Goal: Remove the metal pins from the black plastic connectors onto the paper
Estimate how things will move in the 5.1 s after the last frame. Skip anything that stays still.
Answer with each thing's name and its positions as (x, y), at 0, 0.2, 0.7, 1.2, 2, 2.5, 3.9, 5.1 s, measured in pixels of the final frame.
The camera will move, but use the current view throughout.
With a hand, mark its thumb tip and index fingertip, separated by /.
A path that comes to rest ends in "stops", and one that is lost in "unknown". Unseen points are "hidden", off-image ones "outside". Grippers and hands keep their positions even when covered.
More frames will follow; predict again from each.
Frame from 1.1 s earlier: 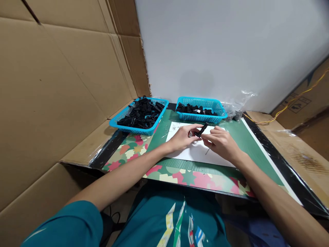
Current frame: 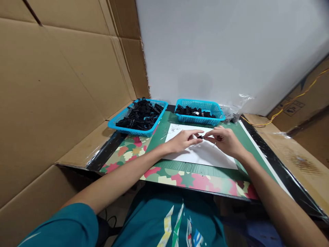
black plastic connector: (199, 137) (201, 138) (201, 142) (205, 142) (200, 143) (199, 142) hidden hidden
thin metal pick tool: (215, 141) (218, 141) (216, 143) (213, 139) (208, 132) (208, 131) hidden hidden
left hand: (204, 141)/(206, 135) (204, 141)/(202, 135) (205, 144)/(204, 141) (204, 145)/(204, 143) (204, 145)/(203, 147) (203, 145)/(202, 147) (183, 98)/(181, 101) (130, 109)/(129, 103)
right hand: (205, 136)/(204, 139) (207, 136)/(206, 139) (206, 140)/(205, 143) (215, 124)/(211, 132) (204, 138)/(205, 142) (203, 139)/(203, 143) (222, 132)/(223, 135) (223, 131)/(225, 132)

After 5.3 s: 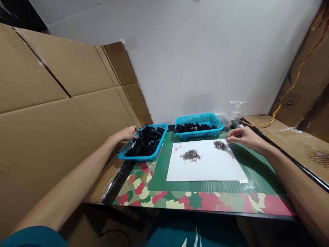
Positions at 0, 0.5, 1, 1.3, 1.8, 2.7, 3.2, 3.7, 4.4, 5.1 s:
black plastic connector: hidden hidden (132, 140) (128, 130) (174, 130) (213, 148) (212, 149) (209, 144) (212, 153) (215, 155)
left hand: (137, 139)/(138, 132) (136, 143)/(132, 137) (133, 137)/(132, 136) (127, 128)/(126, 127) (182, 134)/(178, 132) (216, 153)/(216, 158) (215, 153)/(214, 158) (210, 148)/(212, 152) (213, 155)/(216, 154) (217, 160)/(218, 160)
right hand: (225, 139)/(228, 140) (224, 140)/(226, 141) (224, 141)/(224, 143) (226, 149)/(230, 150) (227, 152)/(232, 153) (215, 155)/(217, 156) (213, 154)/(216, 155) (212, 147)/(216, 150) (219, 150)/(225, 152) (223, 151)/(226, 154)

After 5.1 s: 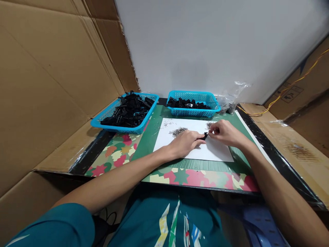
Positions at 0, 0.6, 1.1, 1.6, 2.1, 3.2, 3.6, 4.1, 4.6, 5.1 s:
black plastic connector: (204, 137) (204, 136) (204, 135) (200, 136) (205, 127) (202, 128) (204, 128) (204, 136) stops
left hand: (206, 142)/(206, 142) (206, 141)/(207, 142) (206, 140)/(207, 138) (206, 138)/(208, 136) (207, 135)/(209, 136) (206, 133)/(204, 137) (206, 134)/(207, 138) (206, 140)/(206, 144) (206, 140)/(200, 149) (207, 140)/(201, 148)
right hand: (213, 134)/(215, 137) (210, 134)/(214, 137) (209, 125)/(211, 128) (211, 132)/(213, 134) (211, 133)/(215, 135) (205, 132)/(207, 135) (206, 134)/(208, 137) (210, 132)/(215, 137) stops

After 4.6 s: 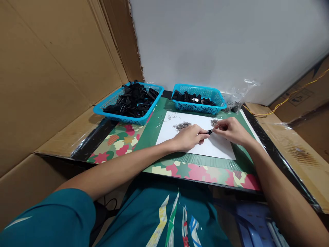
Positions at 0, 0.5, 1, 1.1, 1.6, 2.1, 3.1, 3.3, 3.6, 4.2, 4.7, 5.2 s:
black plastic connector: (207, 132) (208, 133) (208, 133) (208, 133) (206, 132) (205, 131) (206, 131) (205, 131) (204, 131) (177, 104) (188, 106) (196, 114)
left hand: (210, 135)/(203, 144) (210, 136)/(204, 144) (209, 136)/(202, 144) (210, 136)/(203, 143) (209, 135)/(205, 142) (208, 135)/(207, 139) (208, 135)/(203, 142) (208, 134)/(203, 142) (207, 135)/(208, 133) (183, 103)/(186, 106) (190, 111)/(193, 115) (199, 121)/(199, 123)
right hand: (214, 130)/(217, 135) (214, 131)/(217, 135) (211, 130)/(221, 137) (211, 129)/(221, 136) (221, 111)/(216, 123) (213, 118)/(213, 126) (207, 125)/(212, 128) (207, 125)/(211, 128) (211, 117)/(215, 122) (203, 122)/(202, 128) (198, 129)/(198, 131) (201, 122)/(202, 125)

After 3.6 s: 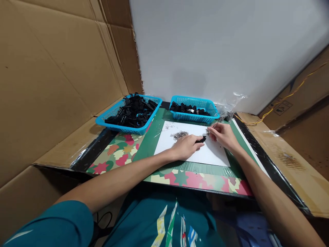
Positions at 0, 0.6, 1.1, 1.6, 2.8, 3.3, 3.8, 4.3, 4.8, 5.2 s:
black plastic connector: (201, 140) (175, 115) (186, 117) (193, 124) (190, 124) (190, 125) (195, 125) (196, 124) (197, 122) (198, 123)
left hand: (203, 144)/(205, 141) (181, 114)/(184, 117) (187, 122)/(190, 125) (195, 130)/(196, 132) (191, 130)/(193, 132) (192, 130)/(193, 133) (197, 134)/(198, 133) (198, 132)/(197, 134) (197, 129)/(198, 123) (199, 131)/(198, 119)
right hand: (206, 127)/(210, 131) (200, 131)/(199, 137) (195, 138)/(196, 140) (197, 131)/(199, 134) (196, 142)/(196, 142) (196, 142)/(195, 142) (198, 132)/(199, 133) (198, 131)/(199, 133) (203, 130)/(203, 132) (202, 131)/(201, 135)

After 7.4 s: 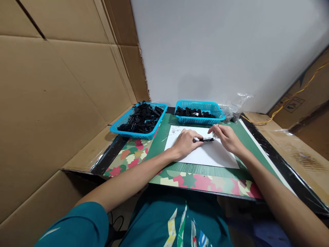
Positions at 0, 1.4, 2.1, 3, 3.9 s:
left hand: (203, 142)/(204, 140) (205, 143)/(206, 143) (206, 118)/(206, 115) (160, 106)/(162, 106) (151, 107)/(149, 109)
right hand: (213, 125)/(208, 134) (204, 139)/(204, 142) (229, 119)/(228, 120) (224, 119)/(224, 123) (224, 131)/(228, 137)

